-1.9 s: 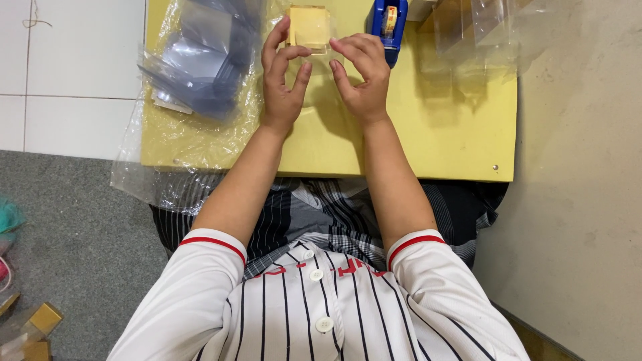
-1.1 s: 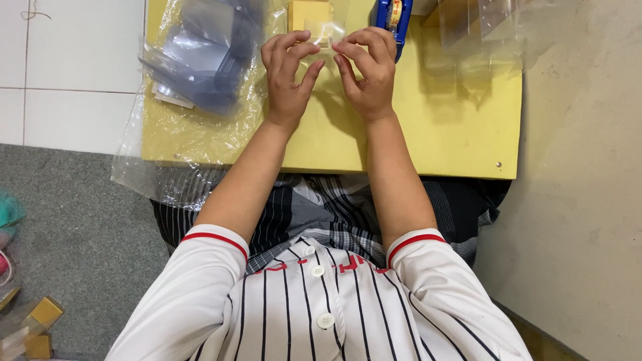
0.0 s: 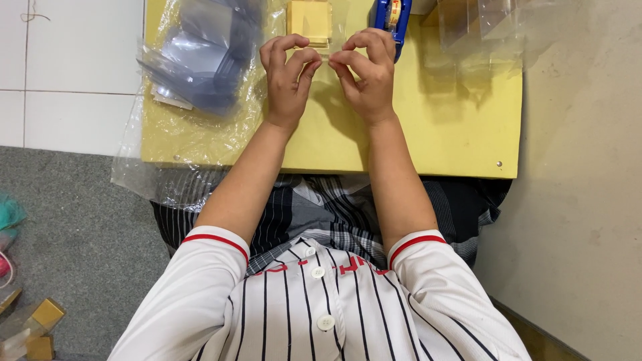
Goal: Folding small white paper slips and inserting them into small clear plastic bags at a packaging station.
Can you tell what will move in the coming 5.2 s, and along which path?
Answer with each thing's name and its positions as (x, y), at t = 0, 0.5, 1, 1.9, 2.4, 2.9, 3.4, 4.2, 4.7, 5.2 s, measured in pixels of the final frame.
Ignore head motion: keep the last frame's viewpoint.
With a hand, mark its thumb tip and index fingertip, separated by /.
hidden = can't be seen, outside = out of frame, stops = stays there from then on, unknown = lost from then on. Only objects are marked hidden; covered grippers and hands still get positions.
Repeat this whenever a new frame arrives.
clear plastic folding box: (325, 46) (323, 48) (323, 45) (314, 44) (321, 65) (326, 65) (323, 46) stops
left hand: (317, 59)/(318, 60) (316, 59)/(317, 60) (311, 57)/(315, 53) (300, 45)/(290, 29) (323, 63)/(299, 16) (321, 65)/(322, 44) (314, 62)/(314, 51) (311, 61)/(312, 49) (316, 61)/(316, 51) (311, 59)/(315, 53)
right hand: (333, 54)/(334, 58) (326, 57)/(334, 58) (336, 49)/(335, 54) (327, 49)/(345, 20) (349, 47)/(356, 13) (336, 53)/(342, 31) (336, 54)/(337, 39) (333, 57)/(329, 43) (332, 57)/(329, 51) (330, 60)/(331, 54)

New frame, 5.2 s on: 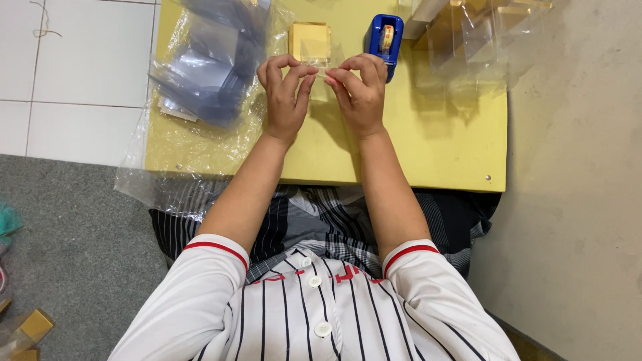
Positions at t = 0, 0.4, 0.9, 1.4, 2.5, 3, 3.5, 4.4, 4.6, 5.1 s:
clear plastic folding box: (320, 65) (322, 67) (322, 67) (328, 62) (322, 77) (322, 75) (333, 81) (335, 72) (336, 70) (330, 70)
left hand: (311, 75)/(315, 69) (315, 77)/(317, 76) (314, 76)/(317, 76) (314, 73)/(287, 53) (317, 74)/(306, 80) (314, 74)/(302, 78) (330, 96)/(335, 73) (325, 84)/(322, 48) (327, 86)/(327, 52) (322, 90)/(329, 57)
right hand: (329, 76)/(330, 71) (329, 76)/(333, 77) (331, 76)/(332, 81) (352, 64)/(355, 74) (338, 83)/(317, 59) (338, 72)/(346, 51) (346, 75)/(345, 61) (376, 66)/(372, 42) (352, 71)/(353, 50) (341, 84)/(342, 53)

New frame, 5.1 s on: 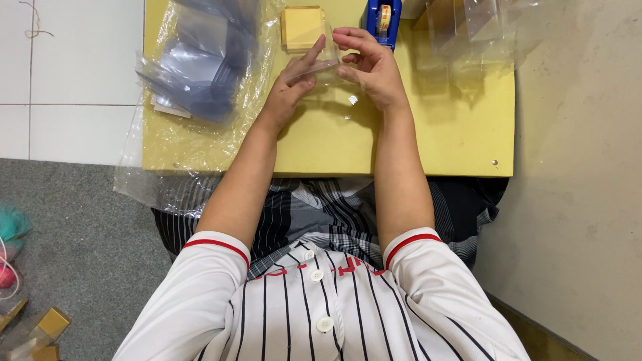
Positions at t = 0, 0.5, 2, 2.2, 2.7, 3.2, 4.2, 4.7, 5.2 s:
clear plastic folding box: (323, 56) (326, 57) (339, 38) (357, 39) (350, 35) (350, 30) (350, 19) stops
left hand: (316, 78)/(321, 41) (322, 81)/(329, 54) (318, 87)/(329, 58) (296, 67)/(291, 57) (303, 73)/(308, 51) (299, 69)/(291, 37) (285, 48)/(287, 51) (284, 50)/(280, 53) (286, 45)/(285, 46)
right hand: (335, 71)/(335, 37) (353, 40)/(349, 37) (338, 52)/(384, 11) (338, 51)/(381, 18) (358, 64)/(363, 6) (312, 34)/(314, 17) (328, 28)/(322, 30) (318, 32)/(316, 39) (317, 29)/(319, 41)

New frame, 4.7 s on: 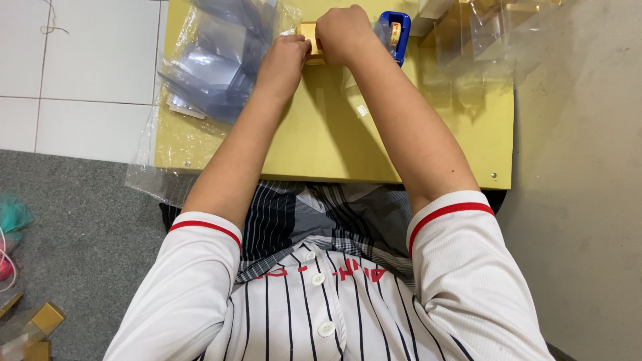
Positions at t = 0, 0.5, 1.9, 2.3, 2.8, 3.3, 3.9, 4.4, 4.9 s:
gold and white paper card: (311, 38) (309, 37) (309, 33) (308, 33) (308, 34) outside (336, 96) (334, 101) (332, 109)
left hand: (300, 62)/(296, 65) (302, 57)/(301, 58) (304, 80)/(316, 59) (308, 77)/(316, 60) (310, 76)/(319, 60) (307, 73)/(316, 59) (305, 75)/(315, 62) (320, 76)/(327, 72) (334, 88)/(335, 74)
right hand: (333, 46)/(331, 53) (332, 44)/(333, 54) (324, 47)/(330, 54) (324, 47)/(329, 53) (329, 28)/(327, 36) (326, 2)/(326, 7) (352, 87)/(351, 67) (351, 88)/(347, 80) (337, 90)/(339, 85)

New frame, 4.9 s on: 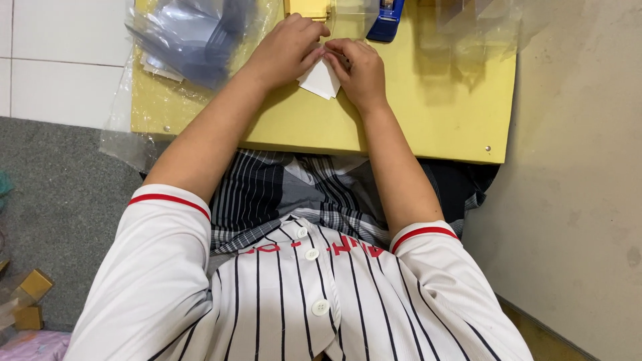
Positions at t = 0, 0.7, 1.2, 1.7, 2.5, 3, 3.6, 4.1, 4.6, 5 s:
gold and white paper card: (321, 75) (313, 68) (310, 65) (319, 56) (319, 56) (319, 55) (317, 52) (318, 56) (312, 63) (316, 59)
left hand: (323, 51)/(324, 35) (301, 48)/(303, 47) (298, 47)/(303, 44) (317, 85)/(315, 76) (313, 71)/(314, 69) (311, 72)/(311, 71) (309, 70)/(312, 71) (307, 75)/(314, 75) (299, 69)/(314, 64) (315, 82)/(311, 75)
right hand: (326, 53)/(328, 47) (340, 58)/(332, 56) (318, 85)/(324, 80) (323, 79)/(325, 78) (324, 74)/(325, 74) (321, 75)/(316, 74) (327, 73)/(317, 76) (330, 76)/(319, 77) (350, 72)/(328, 60) (339, 67)/(325, 60)

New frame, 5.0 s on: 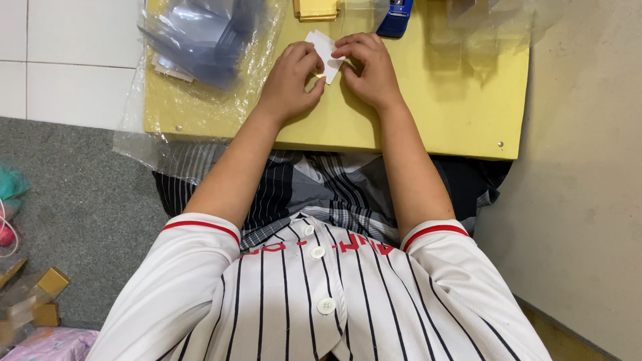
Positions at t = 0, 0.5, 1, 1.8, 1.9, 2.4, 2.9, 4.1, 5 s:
gold and white paper card: (325, 56) (326, 58) (323, 55) (325, 55) (325, 55) (325, 55) (316, 56) (318, 47) (317, 45)
left hand: (323, 79)/(319, 72) (333, 88)/(319, 71) (336, 90)/(320, 70) (317, 67)/(319, 66) (318, 68)/(320, 66) (314, 69)/(320, 67) (304, 71)/(320, 72) (310, 71)/(316, 66) (316, 67)/(318, 68)
right hand: (347, 64)/(334, 57) (357, 62)/(339, 42) (353, 60)/(337, 47) (331, 67)/(340, 70) (330, 68)/(339, 69) (333, 63)/(336, 56) (354, 65)/(338, 54) (340, 60)/(336, 60) (342, 63)/(331, 57)

